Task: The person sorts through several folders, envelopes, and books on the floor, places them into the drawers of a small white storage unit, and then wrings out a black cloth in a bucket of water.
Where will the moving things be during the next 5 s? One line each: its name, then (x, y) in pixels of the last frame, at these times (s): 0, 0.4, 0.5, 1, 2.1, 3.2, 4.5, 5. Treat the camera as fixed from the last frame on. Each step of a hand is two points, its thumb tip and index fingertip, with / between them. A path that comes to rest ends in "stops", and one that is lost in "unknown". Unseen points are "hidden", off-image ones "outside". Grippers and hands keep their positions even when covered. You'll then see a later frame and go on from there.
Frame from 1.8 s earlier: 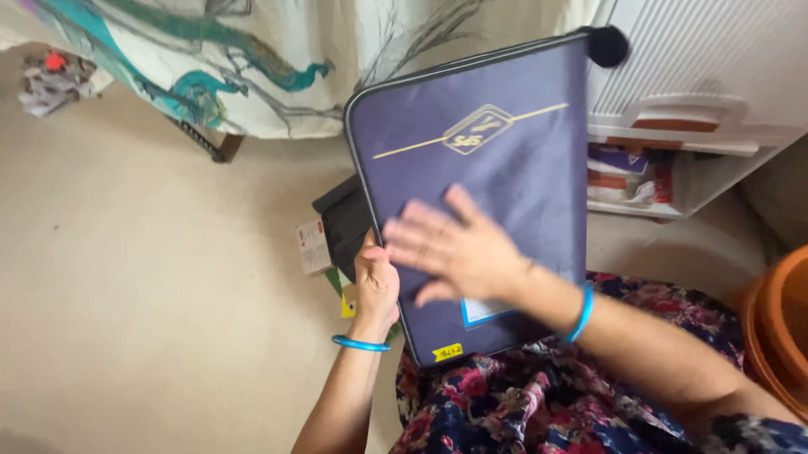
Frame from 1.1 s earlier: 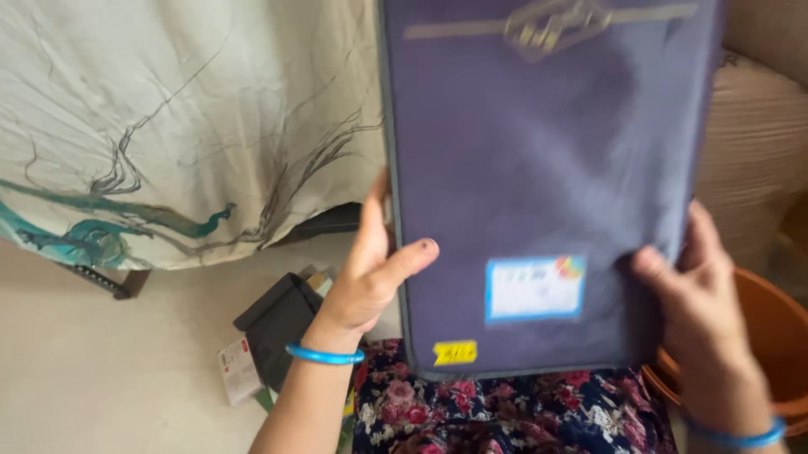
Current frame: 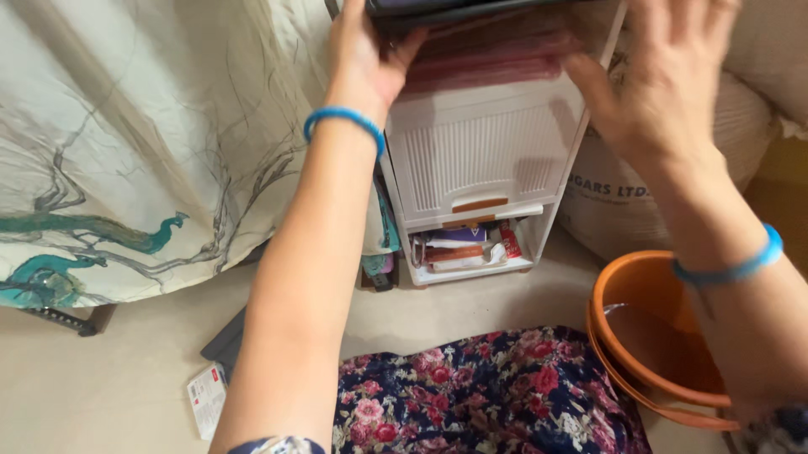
stack of books with grey fabric belt: (227, 343) (227, 343) (227, 343) (227, 343) (292, 365) (286, 402) (391, 268) (592, 140)
left hand: outside (506, 83)/(481, 21) unknown
right hand: (587, 76)/outside (508, 96)/(534, 19) unknown

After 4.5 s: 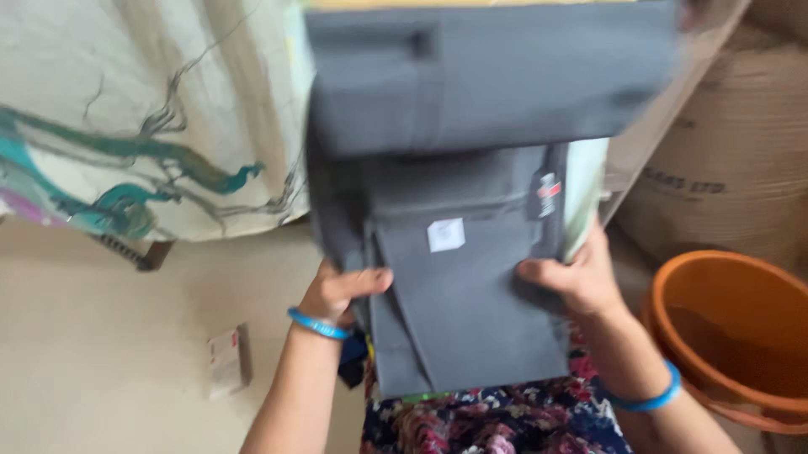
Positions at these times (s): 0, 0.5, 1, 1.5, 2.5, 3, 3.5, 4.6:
stack of books with grey fabric belt: (467, 202) (648, 110) (737, 28) (674, 1) outside hidden hidden hidden
white box of markers: (226, 362) (226, 362) (226, 362) (226, 362) (226, 362) (226, 362) (226, 362) (260, 362)
black and blue cloth: (351, 359) (351, 359) (351, 359) (351, 359) (351, 359) (351, 359) (351, 359) (347, 341)
left hand: (384, 278)/(387, 240) (545, 70)/(558, 70) outside outside outside unknown
right hand: (526, 270)/(546, 192) (716, 92)/(708, 37) outside (726, 55)/outside outside unknown

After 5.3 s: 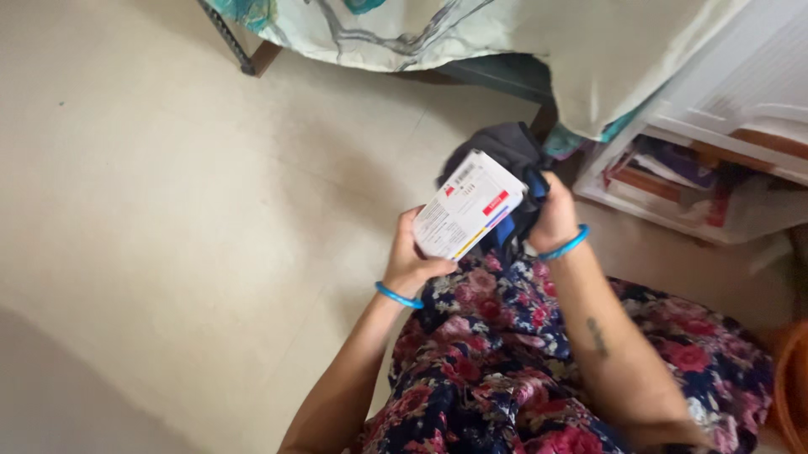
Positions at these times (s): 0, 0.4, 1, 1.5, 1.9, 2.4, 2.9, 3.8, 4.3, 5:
white box of markers: (467, 207) (559, 127) outside outside outside hidden hidden hidden hidden hidden
black and blue cloth: (508, 170) (543, 256) outside outside outside outside outside outside outside outside
left hand: (455, 258)/(427, 208) (530, 186)/(485, 149) (791, 229)/(759, 130) outside outside unknown
right hand: (521, 172)/(509, 161) (543, 217)/(527, 197) outside outside/(804, 241) outside/(805, 245) outside outside (778, 261)/(782, 232) (800, 263)/(752, 257) outside

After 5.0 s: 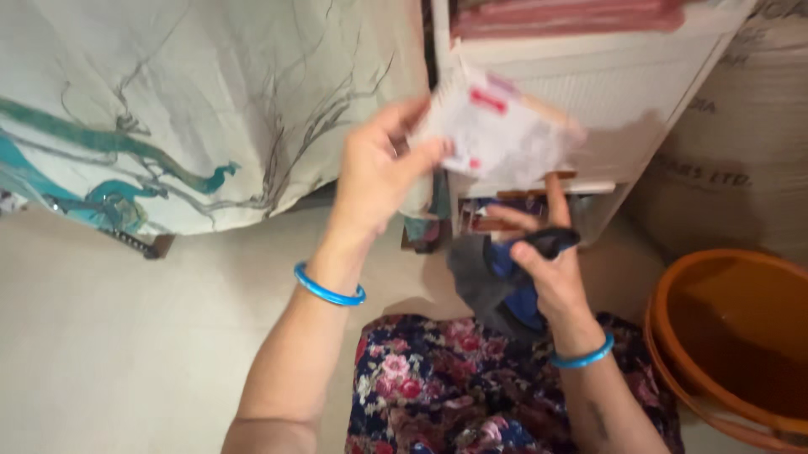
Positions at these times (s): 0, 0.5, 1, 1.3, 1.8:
white box of markers: (499, 130) (476, 233) (469, 264) (458, 251) (440, 240)
black and blue cloth: (499, 280) (484, 283) (446, 317) (432, 323) (435, 316)
left hand: (442, 141)/(433, 96) (416, 253)/(421, 217) (432, 255)/(433, 237) (423, 250)/(425, 224) (405, 242)/(411, 217)
right hand: (512, 250)/(546, 180) (488, 245)/(520, 202) (462, 260)/(463, 229) (454, 262)/(448, 247) (457, 258)/(447, 247)

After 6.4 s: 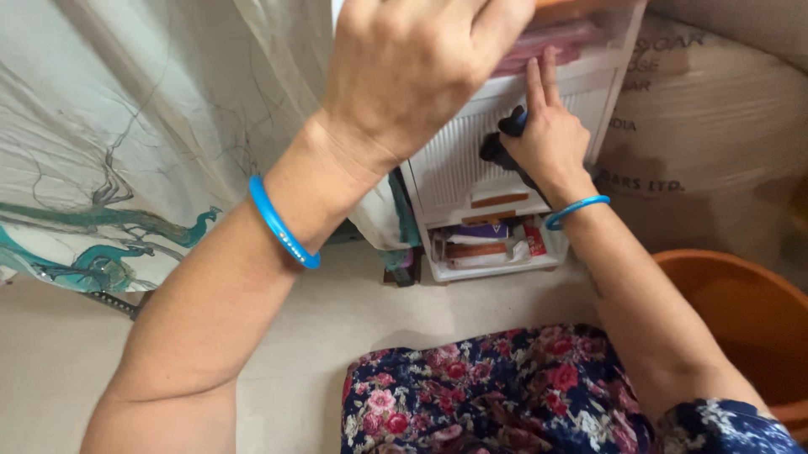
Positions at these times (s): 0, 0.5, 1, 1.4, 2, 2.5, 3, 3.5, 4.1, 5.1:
black and blue cloth: (505, 141) (531, 173) (530, 286) (546, 254) (559, 154) (579, 137) (466, 226) (513, 220) (584, 207) (677, 136)
white cabinet flap door with orange handle: (530, 6) (522, 100) (509, 92) (487, 130) stops
left hand: (495, 0)/outside (486, 82)/(509, 58) (435, 165)/(453, 132) (423, 176)/(436, 131) (397, 141)/(425, 94) (404, 143)/(410, 93) (414, 152)/(416, 98) (410, 153)/(408, 102) (397, 164)/(411, 105) (454, 172)/(406, 101)
right hand: (503, 135)/(537, 53) (524, 151)/(537, 69) (524, 241)/(531, 211) (595, 195)/(589, 192) (514, 167)/(539, 145) (535, 180)/(553, 141) (428, 252)/(414, 241) (495, 253)/(509, 219) (589, 212)/(623, 188) (654, 129)/(678, 94)

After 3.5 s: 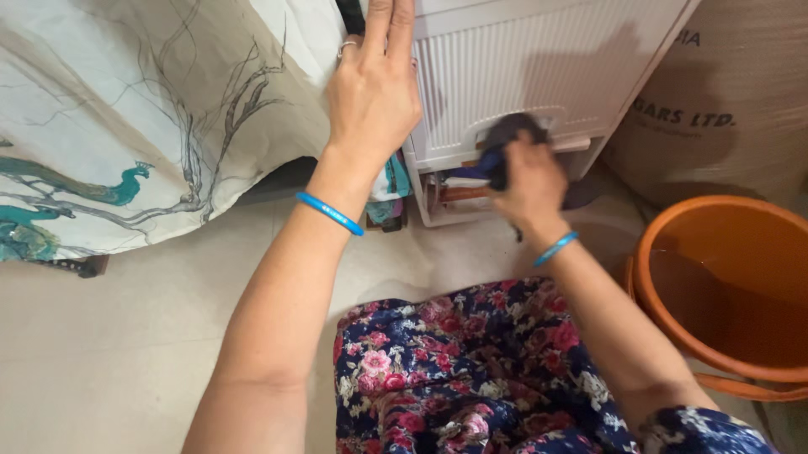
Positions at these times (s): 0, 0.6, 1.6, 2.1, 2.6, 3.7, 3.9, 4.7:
black and blue cloth: (515, 151) (595, 137) (712, 51) (632, 115) (648, 87) (488, 189) (638, 229) (705, 308)
left hand: (403, 64)/outside (388, 78)/outside (455, 88)/outside (449, 94)/outside (457, 96)/outside unknown
right hand: (493, 189)/(510, 151) (598, 144)/(640, 115) (684, 44)/(719, 0) (663, 68)/(647, 65) outside (542, 139)/(531, 134) (679, 166)/(663, 161) (748, 308)/(746, 291)

